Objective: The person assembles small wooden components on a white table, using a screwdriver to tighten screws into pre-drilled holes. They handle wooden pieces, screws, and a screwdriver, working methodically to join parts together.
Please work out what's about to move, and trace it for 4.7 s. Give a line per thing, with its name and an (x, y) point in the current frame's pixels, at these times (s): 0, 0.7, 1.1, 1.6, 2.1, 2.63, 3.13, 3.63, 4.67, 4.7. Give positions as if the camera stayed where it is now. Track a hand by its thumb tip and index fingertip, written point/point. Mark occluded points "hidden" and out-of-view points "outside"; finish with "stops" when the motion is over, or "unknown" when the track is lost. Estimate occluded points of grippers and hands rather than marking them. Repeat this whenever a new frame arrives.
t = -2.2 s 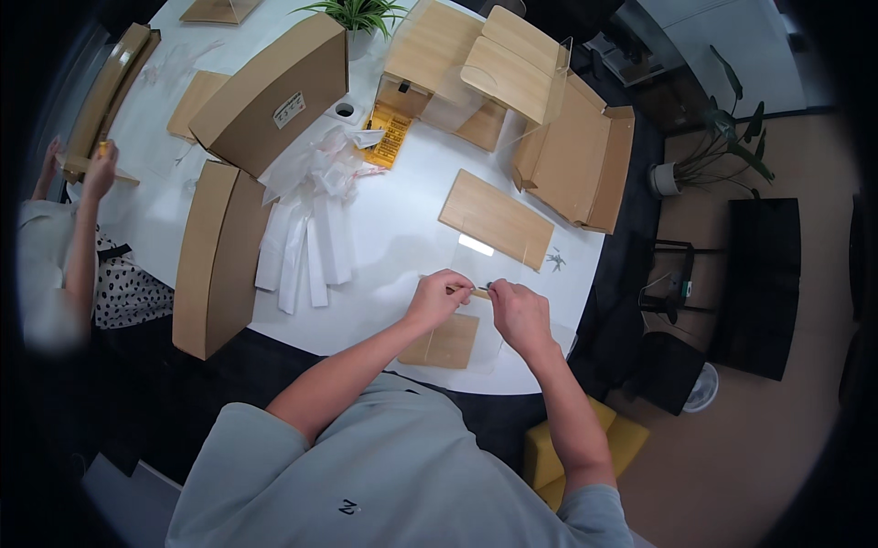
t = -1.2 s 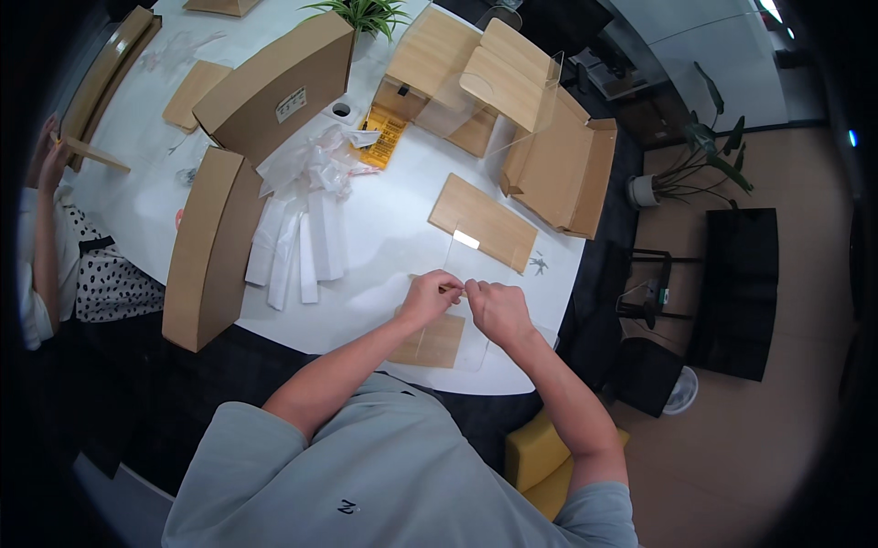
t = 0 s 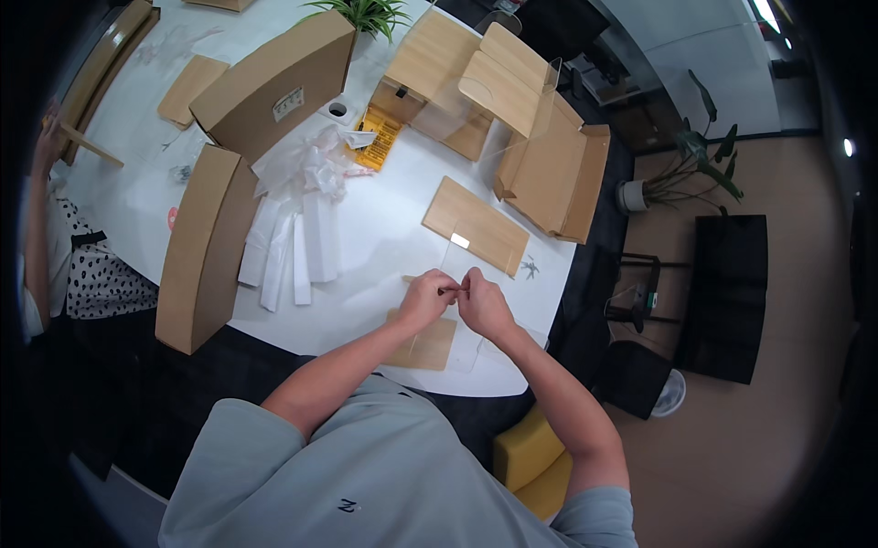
small screwdriver: (461, 289) (480, 292) (474, 290) (472, 287) stops
right hand: (461, 289)/(467, 290) (485, 297)/(482, 289) (480, 291)/(487, 291) (481, 293)/(484, 292) (479, 299)/(479, 297) (474, 297)/(477, 296) (484, 290)/(492, 293) (477, 297)/(479, 295) (471, 285)/(471, 294) (471, 285)/(472, 293)

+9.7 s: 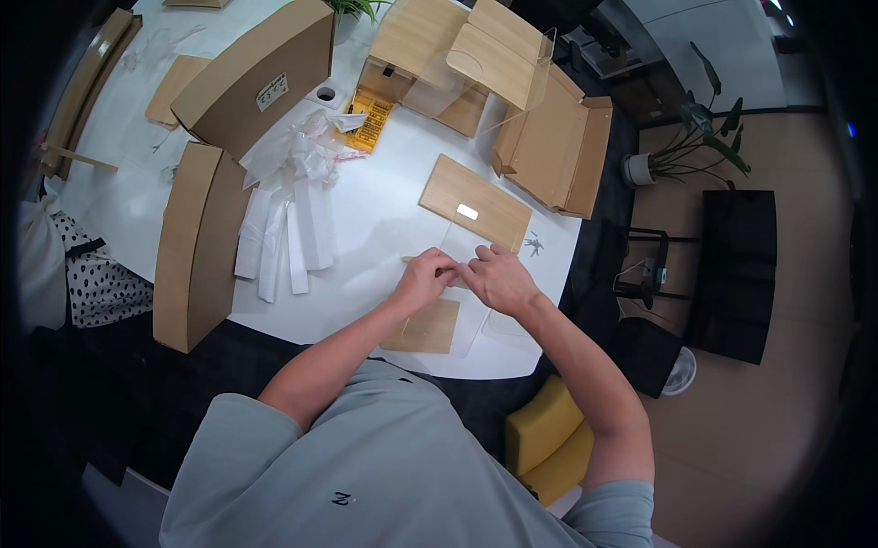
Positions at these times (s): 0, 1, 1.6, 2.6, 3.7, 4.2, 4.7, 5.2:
right hand: (471, 278)/(471, 274) (478, 272)/(482, 273) (472, 278)/(475, 275) (478, 280)/(477, 277) (470, 281)/(475, 277) (467, 273)/(475, 274) (463, 273)/(475, 267) (485, 289)/(477, 269)

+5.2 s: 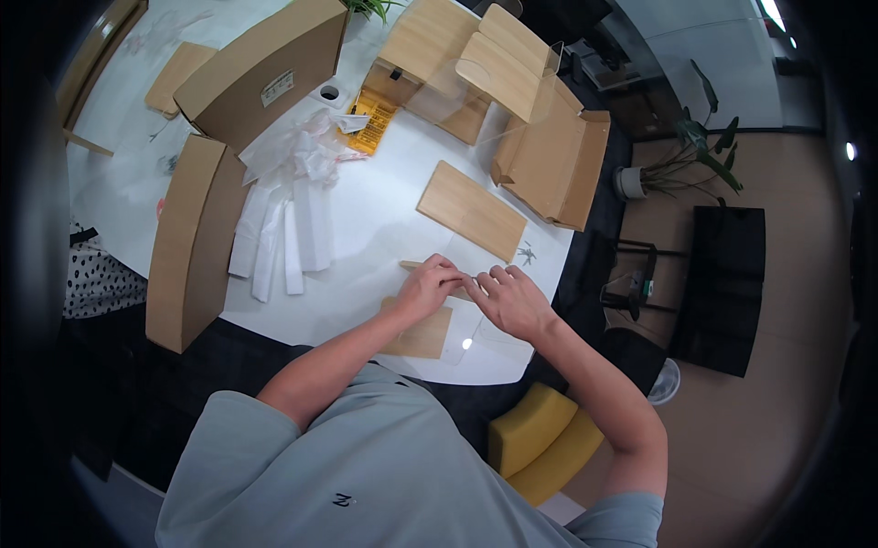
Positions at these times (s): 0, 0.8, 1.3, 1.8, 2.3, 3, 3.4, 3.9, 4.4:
right hand: (482, 298)/(475, 278) (468, 289)/(477, 288) (469, 292)/(475, 288) (465, 286)/(471, 287) (463, 288)/(473, 283) stops

